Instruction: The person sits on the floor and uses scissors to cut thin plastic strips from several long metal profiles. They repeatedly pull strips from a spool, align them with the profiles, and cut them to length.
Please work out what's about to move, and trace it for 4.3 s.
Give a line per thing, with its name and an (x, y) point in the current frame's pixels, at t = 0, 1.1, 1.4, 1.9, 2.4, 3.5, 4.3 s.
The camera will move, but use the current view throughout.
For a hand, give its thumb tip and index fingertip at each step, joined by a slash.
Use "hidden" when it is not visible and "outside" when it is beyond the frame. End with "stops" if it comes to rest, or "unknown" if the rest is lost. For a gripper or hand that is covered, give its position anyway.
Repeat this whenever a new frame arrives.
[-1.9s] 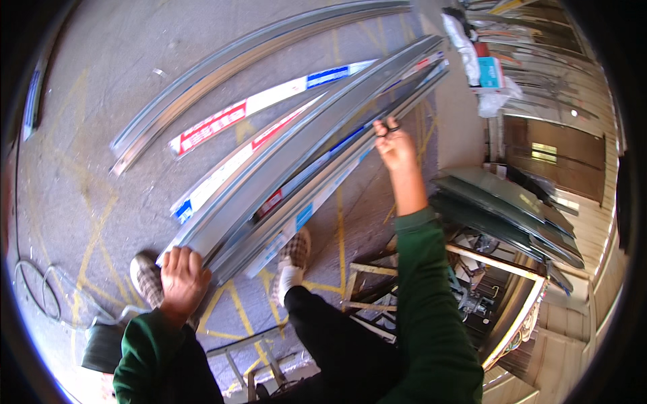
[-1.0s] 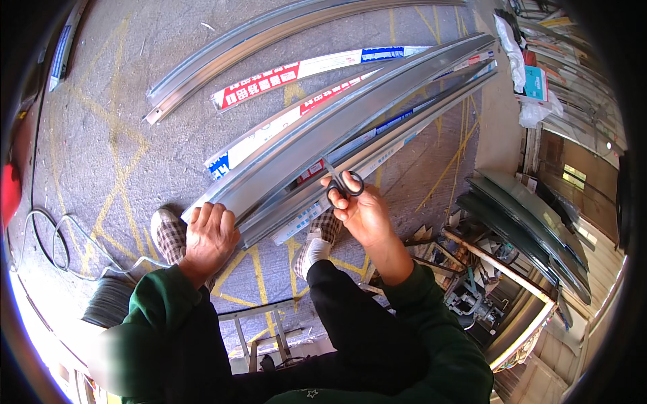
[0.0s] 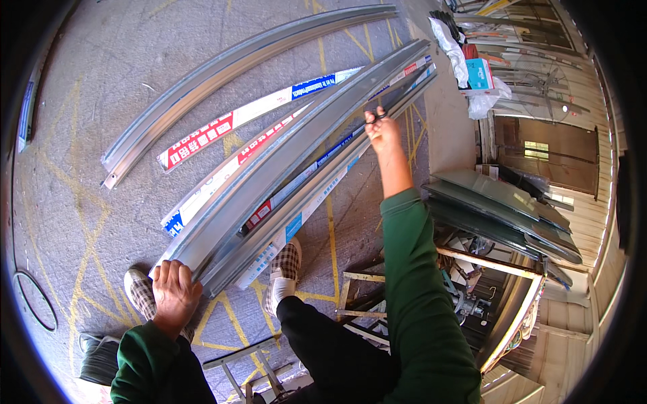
black-handled scissors: (379, 114) (322, 167) (348, 154) (300, 196) (299, 198) (273, 228) (284, 208)
thin grey sealing strip: hidden hidden hidden (170, 299) (121, 315) (189, 335) hidden
wide aluminium profile with red and blue label: (285, 151) (284, 153) (282, 151) (265, 170) (265, 172) (272, 161) (286, 153)
left hand: (193, 284)/(187, 276) (193, 285)/(188, 276) (194, 286)/(187, 277) (175, 300)/(156, 282) (85, 324)/(85, 322) (193, 278)/(186, 263) (189, 280)/(185, 264)
right hand: (378, 107)/(375, 110) (330, 158)/(316, 167) (355, 143)/(344, 151) (310, 187)/(291, 196) (308, 188)/(288, 196) (283, 216)/(261, 230) (291, 199)/(274, 207)

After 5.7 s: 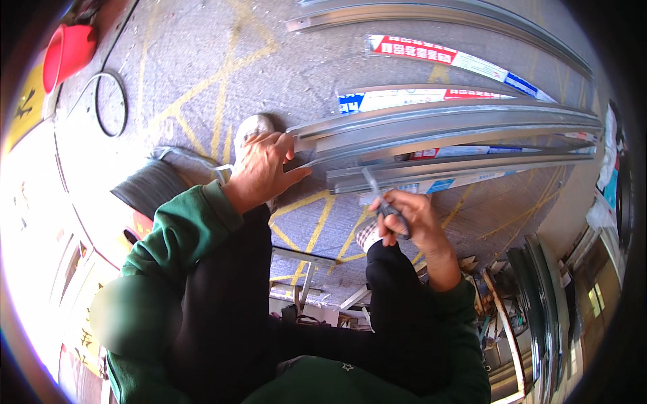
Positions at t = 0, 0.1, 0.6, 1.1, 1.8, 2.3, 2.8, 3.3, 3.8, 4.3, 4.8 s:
black-handled scissors: (385, 207) (361, 212) (334, 186) (328, 188) (330, 195) (376, 220) (399, 233) (396, 227) (395, 220) stops
thin grey sealing strip: (312, 164) (296, 170) (313, 166) (314, 167) (316, 198) (333, 216) (341, 215) (333, 211) (335, 208) (329, 206) (334, 202)
wide aluminium profile with red and blue label: (460, 121) (456, 122) (456, 122) (456, 122) (456, 122) (463, 120) (481, 103) (488, 62) (471, 25) (457, 9) (458, 7)
left hand: (306, 171)/(293, 155) (304, 177)/(294, 167) (308, 174)/(305, 179) (309, 178)/(306, 181) (313, 198)/(310, 201) (363, 192)/(368, 181) (393, 117)/(403, 97) (378, 71)/(379, 57) (355, 14)/(358, 5) outside (389, 148)/(399, 123)
right hand: (389, 212)/(377, 207) (357, 220)/(353, 217) (322, 190)/(331, 198) (316, 194)/(331, 189) (323, 205)/(331, 192) (364, 234)/(367, 219) (386, 237)/(390, 225) (384, 234)/(389, 226) (383, 233)/(387, 222) (385, 232)/(390, 220) (383, 227)/(386, 216)

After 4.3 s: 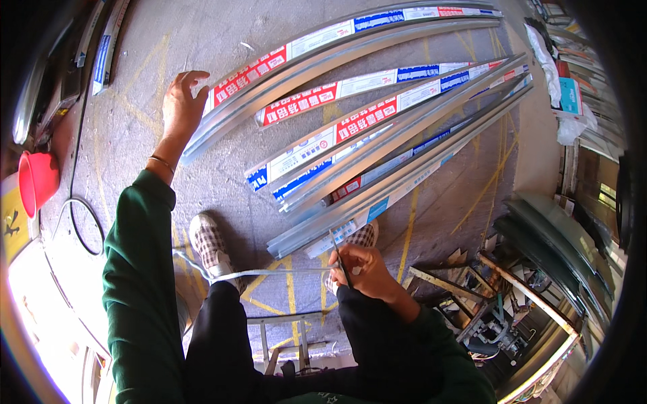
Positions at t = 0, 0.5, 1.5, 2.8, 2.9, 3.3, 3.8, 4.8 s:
black-handled scissors: (340, 259) (335, 258) (346, 258) (352, 262) (351, 260) (350, 256) (356, 264) (356, 262)
thin grey sealing strip: (273, 272) (276, 267) (286, 271) (290, 273) (288, 272) (287, 271) (292, 276) (290, 278)
aluminium profile with red and blue label: (356, 84) (356, 84) (360, 88) (392, 103) (393, 95) (362, 62) (293, 76) (293, 76)
grooved aluminium profile: (399, 131) (399, 131) (399, 131) (399, 131) (399, 131) (399, 131) (399, 131) (406, 98)
left hand: (207, 88)/(205, 77) (308, 202)/(308, 176) (324, 117)/(305, 91) (297, 179)/(285, 159) (293, 181)/(280, 162) (274, 132)/(261, 111) (329, 188)/(331, 162) (285, 164)/(281, 143)
right hand: (332, 275)/(331, 263) (327, 273)/(327, 262) (335, 270)/(335, 260) (344, 270)/(341, 260) (344, 270)/(341, 260) (340, 268)/(339, 258) (346, 273)/(346, 263) (348, 276)/(346, 266)

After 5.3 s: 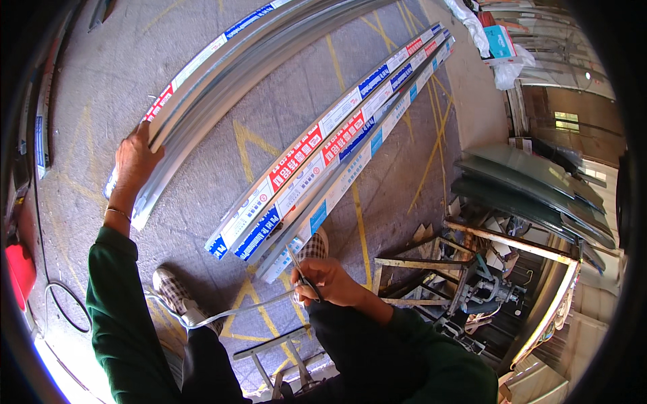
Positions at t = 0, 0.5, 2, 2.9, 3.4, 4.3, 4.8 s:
black-handled scissors: (303, 278) (325, 285) (317, 277) stops
thin grey sealing strip: (248, 307) (261, 312) (249, 310) stops
grooved aluminium profile: (227, 63) (147, 134) stops
narrow labelled aluminium profile: (329, 119) (314, 132) (277, 104) (273, 107) (249, 125) stops
narrow labelled aluminium profile: hidden hidden (304, 138) (304, 138) (304, 138) (293, 141) (296, 124)
left hand: (160, 148)/(151, 126) (255, 220)/(251, 190) (207, 193)/(201, 170) (208, 193)/(203, 174) (240, 203)/(239, 181) (241, 202)/(239, 189) (241, 197)/(226, 182)
right hand: (297, 290)/(293, 281) (315, 296)/(315, 288) (308, 291)/(306, 282) stops

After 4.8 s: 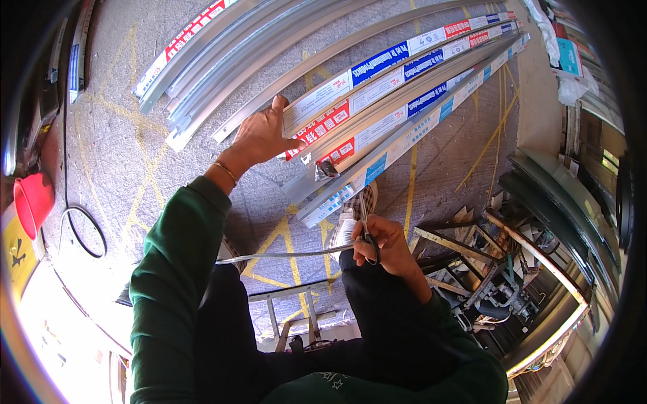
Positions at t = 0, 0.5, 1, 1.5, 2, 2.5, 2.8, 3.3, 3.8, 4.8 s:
thin grey sealing strip: (288, 255) (289, 254) (290, 255) (296, 254) (298, 253) (295, 253) (296, 252) (314, 253) (298, 254) (304, 254)
narrow labelled aluminium profile: (374, 67) (370, 66) (360, 65) (338, 54) stops
aluminium profile with blue-ended label: (384, 86) (384, 86) (384, 86) (384, 84) (352, 62) stops
narrow champagne aluminium profile: (392, 98) (392, 98) (392, 98) (392, 98) (387, 82) (364, 80) (363, 78) (368, 74) stops
aluminium profile with light-blue label: (407, 138) (407, 138) (407, 138) (407, 138) (407, 138) (407, 138) (407, 138) (409, 133) (398, 112) (406, 69)
left hand: (298, 131)/(284, 113) (289, 123)/(279, 116) (277, 130)/(276, 111) (291, 151)/(307, 126) (301, 146)/(324, 126) (279, 127)/(297, 109) (296, 136)/(305, 122) (328, 200)/(337, 176) (323, 170)/(311, 158) (322, 147)/(317, 121)

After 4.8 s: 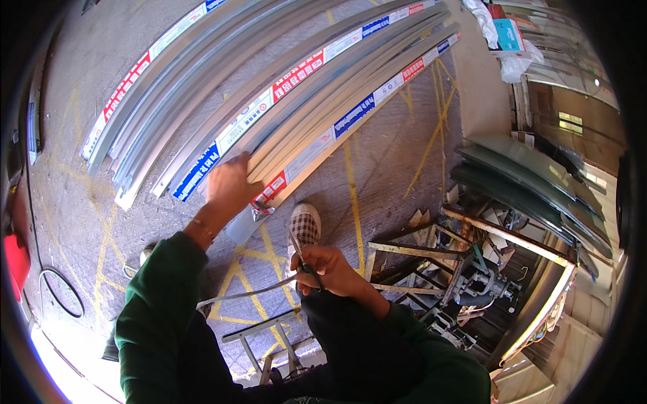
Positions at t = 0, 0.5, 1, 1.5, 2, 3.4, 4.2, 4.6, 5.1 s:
black-handled scissors: (305, 266) (306, 263) (300, 257) (283, 229) (262, 223) (247, 216) (235, 209) stops
thin grey sealing strip: (251, 293) (246, 291) (246, 287) (272, 254) (191, 283) (193, 273) stops
aluminium profile with light-blue label: (323, 91) (308, 114) (319, 115) (308, 118) stops
left hand: (256, 186)/(247, 161) (239, 194)/(245, 172) (244, 203)/(249, 180) (264, 262)/(271, 264) (203, 211)/(207, 210) (205, 203)/(208, 203) stops
right hand: (296, 279)/(293, 268) (296, 275)/(294, 265) (290, 270)/(288, 262) (274, 241)/(273, 231) (256, 221)/(251, 221) (239, 211)/(240, 219) (230, 203)/(229, 213) stops

